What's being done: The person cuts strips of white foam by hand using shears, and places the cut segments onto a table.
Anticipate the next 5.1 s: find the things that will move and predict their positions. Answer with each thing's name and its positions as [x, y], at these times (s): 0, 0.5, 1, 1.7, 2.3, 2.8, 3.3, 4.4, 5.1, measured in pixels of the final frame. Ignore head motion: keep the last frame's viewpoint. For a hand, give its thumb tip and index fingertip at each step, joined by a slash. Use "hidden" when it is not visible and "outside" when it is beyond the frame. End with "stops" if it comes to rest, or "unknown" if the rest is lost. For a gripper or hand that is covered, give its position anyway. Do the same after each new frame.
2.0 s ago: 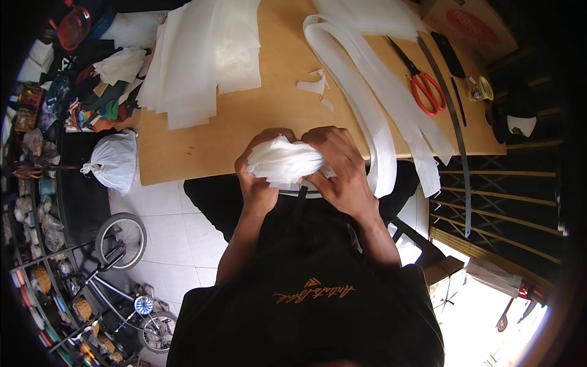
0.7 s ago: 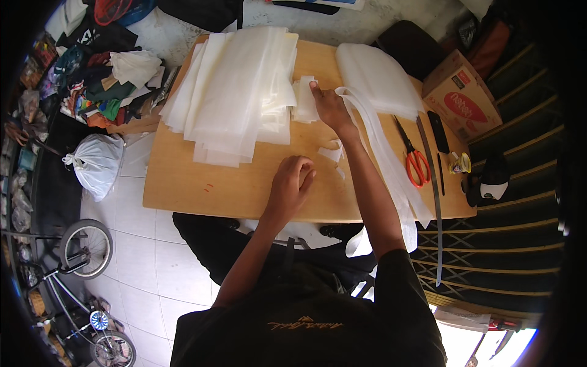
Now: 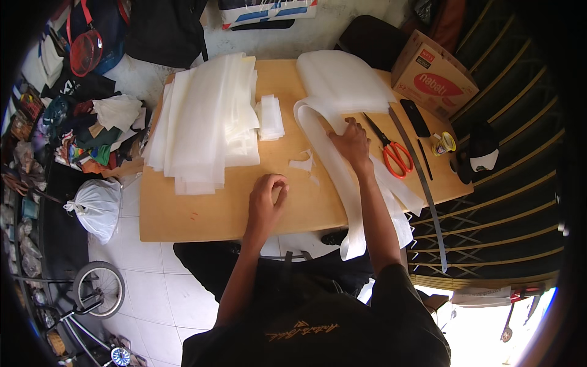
bundle of long white foam strips: [344, 165] [330, 170] [349, 136] [441, 221] [371, 221] [359, 233] [360, 234] [336, 228] [320, 202]
small white foam scrap: [302, 162] [302, 162] [301, 173] [317, 144] [344, 143] stops
left hand: [286, 186]/[283, 180] [291, 186]/[285, 177] [319, 195]/[315, 181] [343, 170]/[332, 150] [383, 272]/[375, 175] [362, 260]/[356, 193] [339, 249]/[352, 205] [344, 254]/[338, 198] [294, 200]/[291, 147]
right hand: [327, 134]/[350, 121] [311, 139]/[332, 135] [361, 86]/[369, 97] [465, 198]/[458, 186] [376, 227]/[379, 202] [360, 237]/[365, 211] [385, 245]/[354, 209] [356, 210]/[349, 216] [336, 200]/[328, 198]

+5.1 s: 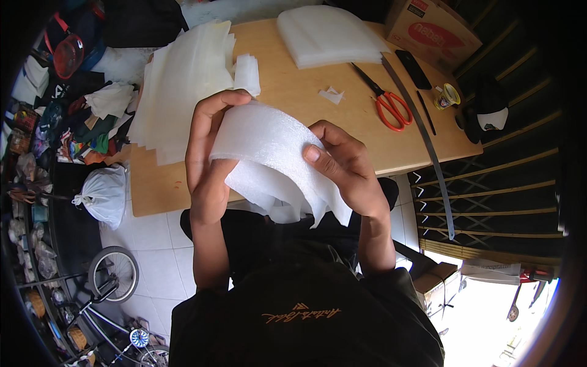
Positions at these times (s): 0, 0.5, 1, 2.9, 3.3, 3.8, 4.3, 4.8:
bundle of long white foam strips: [273, 151] [262, 163] [286, 162] [318, 175] stops
left hand: [246, 152]/[239, 96] [241, 163]/[243, 116] [257, 167]/[278, 123] [329, 145]/[330, 150] [326, 146]/[330, 152] [324, 146]/[335, 149] [336, 128]/[332, 149] [342, 129]/[329, 151]
right hand: [302, 150]/[298, 150] [294, 163]/[297, 156] [299, 180]/[296, 132] [311, 52]/[306, 47] [315, 41]/[321, 48] [348, 35]/[343, 27] [299, 59]/[310, 51] [306, 55]/[316, 60]

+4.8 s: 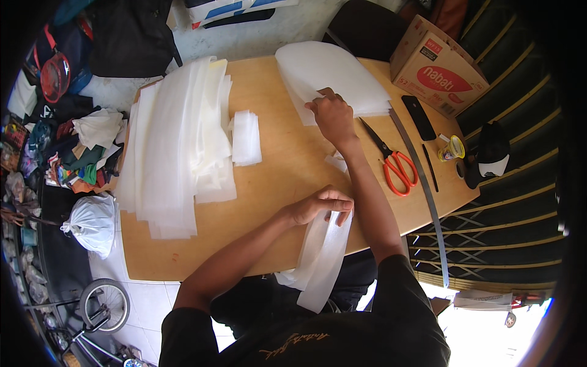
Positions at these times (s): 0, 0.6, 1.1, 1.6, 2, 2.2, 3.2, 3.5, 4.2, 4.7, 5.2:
right hand: [310, 104]/[320, 110] [327, 94]/[332, 98] [357, 82]/[357, 77] [313, 106]/[316, 99] [311, 107]/[314, 105] [318, 108]/[314, 100] [304, 111]/[311, 101] [317, 104]/[320, 103] [327, 95]/[333, 75] [301, 105]/[319, 88] [309, 104]/[319, 85]

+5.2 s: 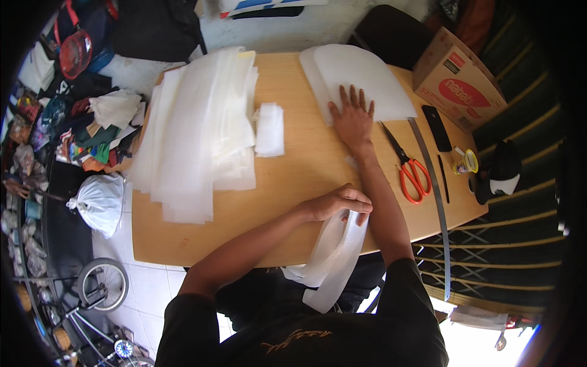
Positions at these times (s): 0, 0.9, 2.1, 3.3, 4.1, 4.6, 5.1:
bundle of long white foam strips: [338, 252] [337, 251] [351, 232] [348, 218] stops
stack of rounded white foam sheets: [355, 83] [353, 84] [352, 89] [352, 92] [345, 89] [345, 87] [340, 88]
left hand: [370, 208]/[357, 224] [372, 206]/[360, 223] [368, 185]/[368, 194] [339, 168]/[333, 131] [338, 168]/[329, 134] [340, 166]/[330, 130] [340, 168]/[327, 126]
right hand: [332, 104]/[343, 86] [359, 95]/[342, 83] [336, 101]/[343, 98] [344, 116]/[338, 107] [330, 115]/[328, 101] [325, 112]/[330, 101] [339, 110]/[341, 98]

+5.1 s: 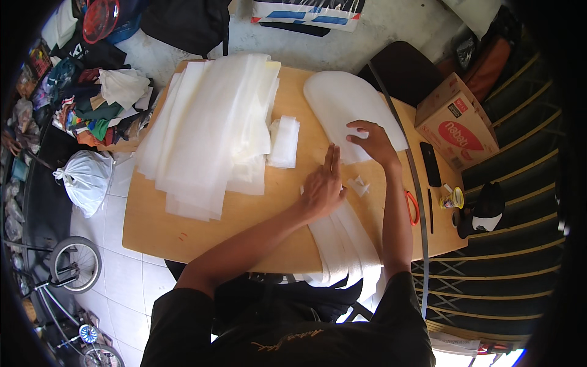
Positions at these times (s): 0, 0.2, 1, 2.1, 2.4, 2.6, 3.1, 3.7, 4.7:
bundle of long white foam strips: [341, 234] [341, 234] [343, 233] [345, 230] [347, 232] [347, 234] [362, 250] [351, 269] [324, 250]
stack of rounded white foam sheets: [353, 115] [350, 116] [354, 117] [362, 124] [365, 125] [362, 124] [381, 184] stops
left hand: [341, 189]/[337, 148] [340, 190]/[339, 145] [342, 186]/[326, 148] [341, 177]/[324, 141] [346, 177]/[328, 142] [351, 174]/[331, 146] [390, 225]/[385, 192] [349, 265]/[355, 213] [346, 237]/[351, 230]
right hand: [349, 135]/[352, 125] [368, 117]/[377, 108] [384, 121]/[394, 130] [399, 131]/[399, 143] [399, 132]/[409, 144] [397, 136]/[412, 137] [365, 233]/[365, 213] [380, 246]/[362, 233] [338, 205]/[325, 201]

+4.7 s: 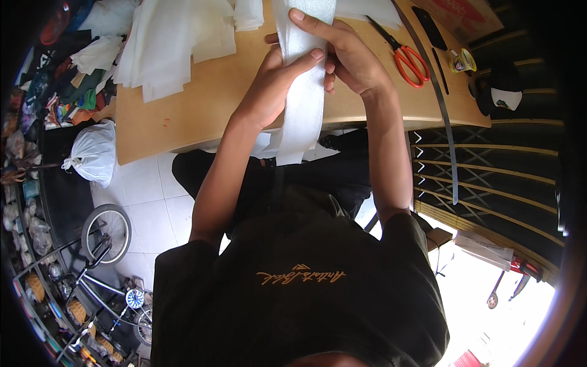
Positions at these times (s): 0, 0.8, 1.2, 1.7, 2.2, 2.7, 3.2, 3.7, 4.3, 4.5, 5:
bundle of long white foam strips: [304, 78] [291, 86] [289, 92] [285, 89] [280, 87] [283, 81] [274, 95] [276, 84] [280, 87] [275, 88] [266, 88]
left hand: [320, 50]/[330, 53] [307, 83]/[320, 79] [299, 110]/[312, 106] [288, 104]/[302, 104] [283, 92]/[298, 93] [278, 118]/[290, 117] [242, 154]/[248, 136] [229, 143]/[225, 131] [246, 142]/[248, 126] [251, 146]/[247, 127] [253, 144]/[244, 127]
right hand: [296, 16]/[294, 32] [288, 22]/[271, 31] [294, 9]/[285, 9] [285, 39]/[274, 45] [302, 133]/[314, 115] [332, 105]/[325, 104] [290, 72]/[284, 69] [286, 85]/[287, 84] [275, 107]/[283, 106] [269, 111]/[282, 108] [273, 130]/[285, 113]

